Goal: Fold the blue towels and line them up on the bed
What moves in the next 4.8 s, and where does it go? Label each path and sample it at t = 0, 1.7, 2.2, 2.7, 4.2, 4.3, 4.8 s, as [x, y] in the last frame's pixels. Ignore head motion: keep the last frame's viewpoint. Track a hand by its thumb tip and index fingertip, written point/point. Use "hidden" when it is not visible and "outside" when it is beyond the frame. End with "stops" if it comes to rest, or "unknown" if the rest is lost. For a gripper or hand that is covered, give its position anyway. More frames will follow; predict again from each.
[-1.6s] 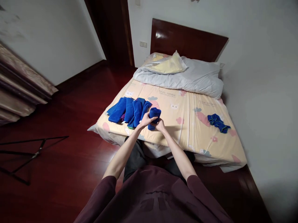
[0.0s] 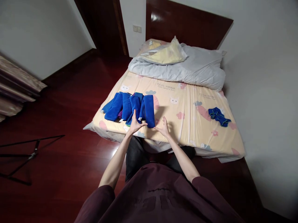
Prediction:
blue towel with green trim: [219, 116] [224, 114] [207, 125] [194, 133] [167, 131] [166, 129] [177, 118]
right hand: [154, 127]/[164, 116] [217, 124]/[217, 120] [185, 139]/[182, 134] [172, 154]/[168, 152] [208, 129]/[204, 127] [212, 130]/[208, 127] [248, 129]/[245, 127]

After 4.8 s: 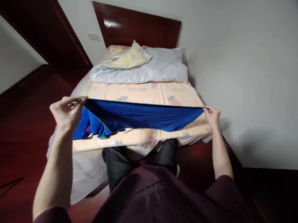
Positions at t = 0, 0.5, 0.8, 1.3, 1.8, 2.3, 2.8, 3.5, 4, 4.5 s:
blue towel with green trim: [142, 116] [157, 116] [165, 119] [163, 99] [160, 117] [160, 119] stops
left hand: [89, 97]/[82, 97] [106, 97]/[102, 97] [123, 100]/[119, 102] [122, 86]/[121, 87] [131, 129]/[133, 130] [128, 137]/[131, 138] [136, 128]/[138, 127] [144, 129]/[144, 123] [144, 129]/[144, 123] [150, 128]/[149, 122]
right hand: [203, 108]/[202, 107] [224, 104]/[223, 104] [214, 100]/[215, 101] [207, 96]/[208, 95] [190, 127]/[189, 127] [192, 132]/[190, 133] [176, 124]/[176, 121] [148, 127]/[145, 123] [176, 123]/[175, 120] [181, 123]/[180, 119]

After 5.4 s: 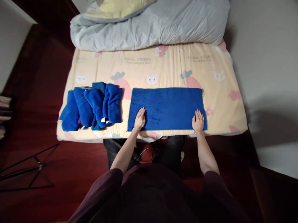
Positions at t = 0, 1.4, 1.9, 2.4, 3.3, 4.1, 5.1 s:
left hand: [144, 116]/[146, 109] [139, 96]/[136, 90] [138, 96]/[135, 90] [139, 96]/[135, 89] [139, 96]/[135, 89] [139, 96]/[135, 90] [137, 127]/[135, 118]
right hand: [195, 116]/[195, 110] [195, 117]/[195, 110] [192, 114]/[193, 108] [151, 103]/[150, 96] [197, 90]/[195, 88] [194, 93]/[196, 87] [202, 121]/[205, 116]

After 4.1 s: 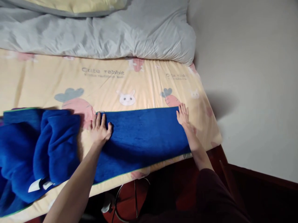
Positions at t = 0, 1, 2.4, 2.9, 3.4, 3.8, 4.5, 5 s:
blue towel with green trim: [144, 138] [144, 138] [150, 138] [151, 138] [148, 135] [147, 134] [147, 133] [150, 135]
left hand: [110, 124]/[103, 114] [111, 171]/[106, 158] [103, 182]/[105, 169] unknown
right hand: [177, 113]/[178, 106] [189, 144]/[190, 136] [152, 163]/[151, 163] [154, 166]/[151, 163] [154, 164]/[151, 161] [154, 163]/[150, 160] unknown

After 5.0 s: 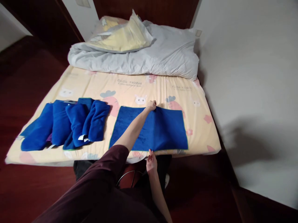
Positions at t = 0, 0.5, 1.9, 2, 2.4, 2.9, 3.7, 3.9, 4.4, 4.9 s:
blue towel with green trim: [152, 129] [156, 130] [150, 121] [149, 123] [134, 139] [127, 139] [135, 129] [136, 128] [133, 137] [134, 136]
left hand: [155, 107]/[156, 105] [157, 101]/[159, 101] [90, 60]/[95, 52] [87, 63]/[91, 52] [38, 87]/[52, 71] [68, 103]/[70, 95] [108, 144]/[108, 139] [110, 144]/[110, 139] [104, 156]/[104, 154] [113, 130]/[111, 127]
right hand: [152, 153]/[151, 151] [161, 154]/[157, 154] [227, 120]/[231, 121] [226, 122]/[230, 123] [222, 146]/[231, 139] [182, 125]/[193, 123] [155, 145]/[161, 147] [155, 145]/[161, 145] [156, 156]/[162, 154] [155, 138]/[159, 137]

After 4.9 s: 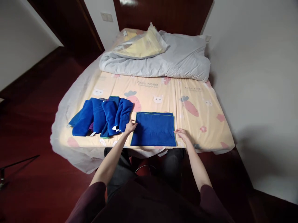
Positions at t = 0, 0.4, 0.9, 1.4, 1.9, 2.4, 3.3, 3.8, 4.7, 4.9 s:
blue towel with green trim: [154, 129] [153, 129] [153, 130] [153, 129] [153, 130] [153, 124] stops
left hand: [137, 123]/[135, 121] [139, 113]/[139, 112] [137, 112]/[138, 112] [137, 111]/[137, 112] [139, 114]/[139, 113] [139, 106]/[138, 106] [152, 129]/[152, 122] [137, 140]/[135, 132] [131, 136]/[130, 134] [130, 137]/[129, 135]
right hand: [174, 132]/[176, 132] [171, 117]/[175, 117] [172, 116]/[174, 116] [172, 113]/[172, 114] [171, 115]/[171, 114] [172, 110]/[172, 109] [155, 128]/[155, 122] [168, 135]/[169, 129] unknown

